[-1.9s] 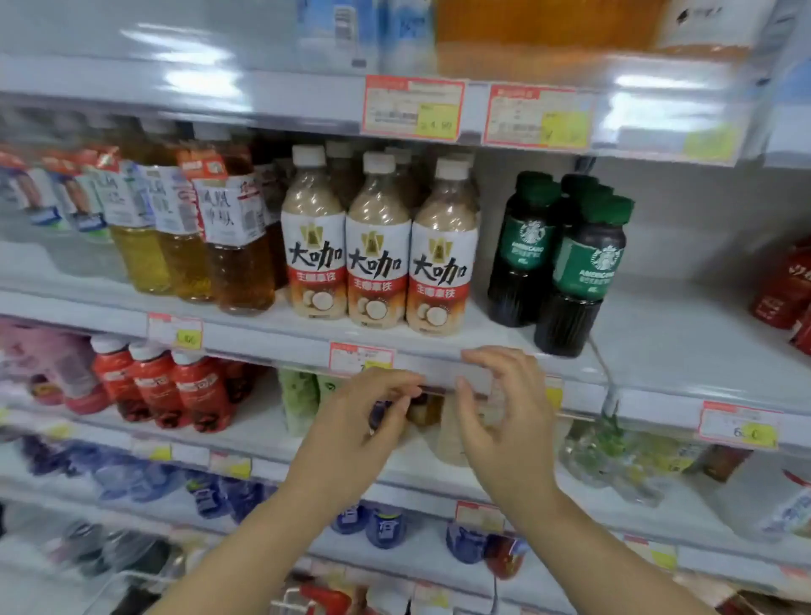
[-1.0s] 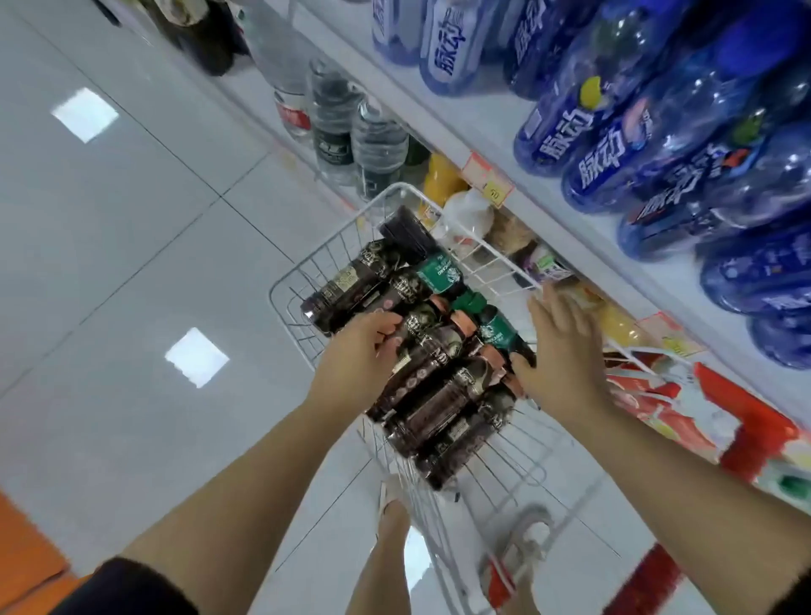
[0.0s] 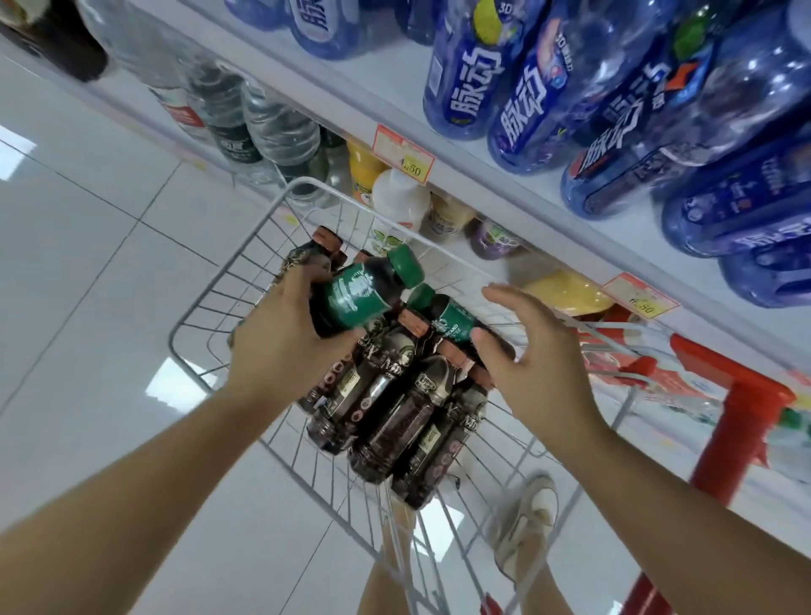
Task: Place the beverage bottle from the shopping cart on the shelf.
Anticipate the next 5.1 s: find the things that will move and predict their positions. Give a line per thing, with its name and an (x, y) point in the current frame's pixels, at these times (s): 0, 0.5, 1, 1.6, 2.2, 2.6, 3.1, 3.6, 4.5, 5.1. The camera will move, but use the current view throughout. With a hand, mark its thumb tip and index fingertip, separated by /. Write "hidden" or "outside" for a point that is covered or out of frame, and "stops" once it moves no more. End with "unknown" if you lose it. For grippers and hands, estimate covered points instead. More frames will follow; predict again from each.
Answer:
Starbucks Americano bottle with green cap: (345, 301) (557, 368) (586, 360) (728, 402) hidden hidden hidden hidden hidden hidden
Starbucks Americano bottle with green cap: (459, 323) (459, 323) (468, 328) (654, 356) hidden hidden hidden hidden hidden hidden
left hand: (361, 326)/(330, 271) (437, 312)/(431, 303) (443, 298)/(423, 298) (611, 331)/(619, 227) unknown
right hand: (472, 329)/(476, 287) (546, 348)/(568, 319) (566, 342)/(602, 315) (709, 379)/(739, 318) unknown

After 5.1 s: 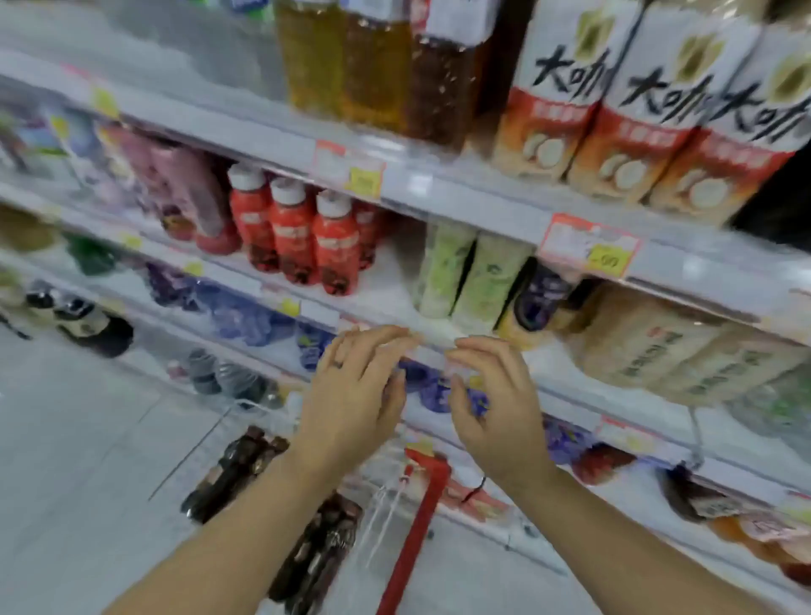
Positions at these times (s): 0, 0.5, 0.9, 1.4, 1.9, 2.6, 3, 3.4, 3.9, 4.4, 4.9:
dark MDOY coffee bottle with brown cap: (282, 555) (282, 555) (291, 559) (263, 521) (186, 500) (188, 509) (253, 403) (700, 307) outside outside outside
dark MDOY coffee bottle with brown cap: hidden (241, 522) (241, 522) (241, 522) (241, 522) (270, 502) (299, 417) outside hidden outside outside
left hand: (401, 366)/(413, 332) (199, 576)/(201, 548) (207, 579)/(220, 561) (245, 553)/(240, 516) (204, 517)/(182, 491) (201, 524)/(188, 498) (274, 438)/(256, 370) (770, 348)/(714, 256) outside outside outside
right hand: (454, 368)/(446, 347) (284, 510)/(282, 485) (290, 503)/(309, 482) (269, 493)/(265, 471) (254, 478)/(270, 466) (274, 492)/(292, 486) (323, 415)/(331, 392) (782, 312)/(685, 284) outside outside outside

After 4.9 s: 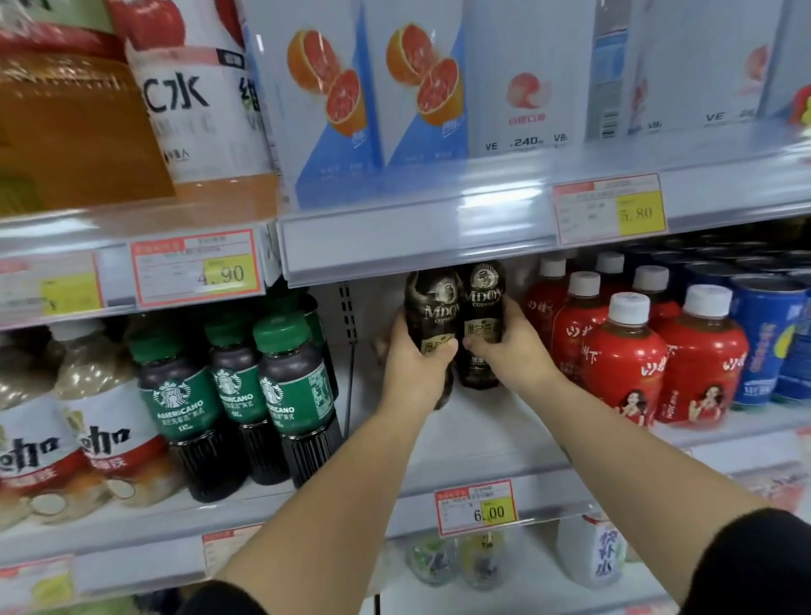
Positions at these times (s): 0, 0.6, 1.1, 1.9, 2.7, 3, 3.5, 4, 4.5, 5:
dark MDOY coffee bottle with brown cap: (433, 323) (422, 305) (413, 298) stops
dark MDOY coffee bottle with brown cap: (482, 320) (464, 303) (454, 298) (462, 278) stops
left hand: (456, 339)/(423, 302) (440, 339)/(409, 294) (431, 319)/(400, 312) (461, 379)/(452, 339) outside outside outside outside outside outside
right hand: (465, 342)/(481, 303) (457, 332)/(468, 315) (448, 322)/(461, 312) (458, 389)/(438, 372) outside outside outside outside outside outside

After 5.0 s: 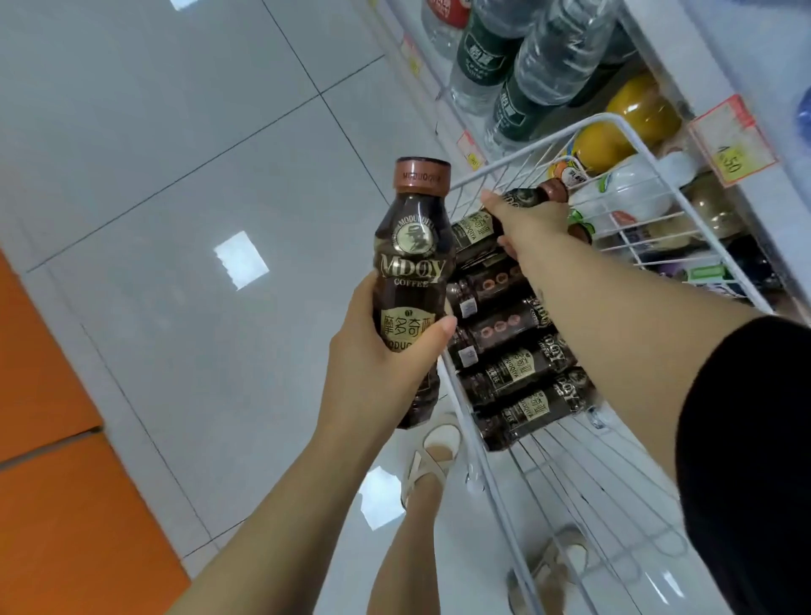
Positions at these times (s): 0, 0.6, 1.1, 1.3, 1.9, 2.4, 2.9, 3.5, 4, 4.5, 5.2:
dark MDOY coffee bottle with brown cap: (412, 292) (428, 284) hidden hidden hidden hidden hidden hidden hidden hidden hidden
dark MDOY coffee bottle with brown cap: (488, 223) (518, 216) hidden hidden hidden hidden hidden hidden hidden hidden hidden
left hand: (449, 323)/(407, 275) (465, 313)/(421, 264) unknown
right hand: (477, 179)/(545, 209) (492, 221)/(561, 192) unknown

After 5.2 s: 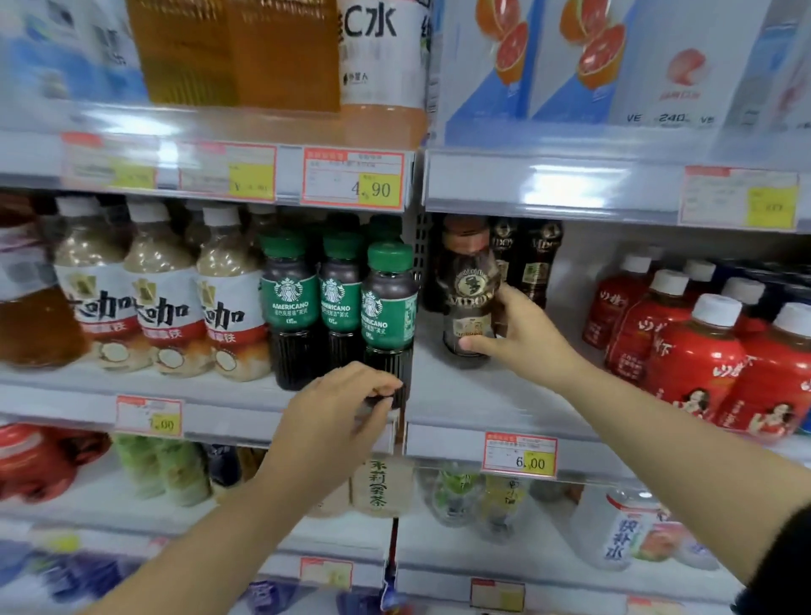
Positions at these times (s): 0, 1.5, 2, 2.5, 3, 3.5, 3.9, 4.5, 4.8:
dark MDOY coffee bottle with brown cap: (468, 292) (441, 262) stops
left hand: (390, 399)/(400, 386) (370, 403)/(382, 392) (366, 401)/(379, 390) (189, 571)/(209, 559) outside outside outside outside outside
right hand: (456, 342)/(468, 293) (509, 295)/(526, 280) (479, 316)/(484, 293) (213, 598)/(213, 602) outside outside outside outside outside

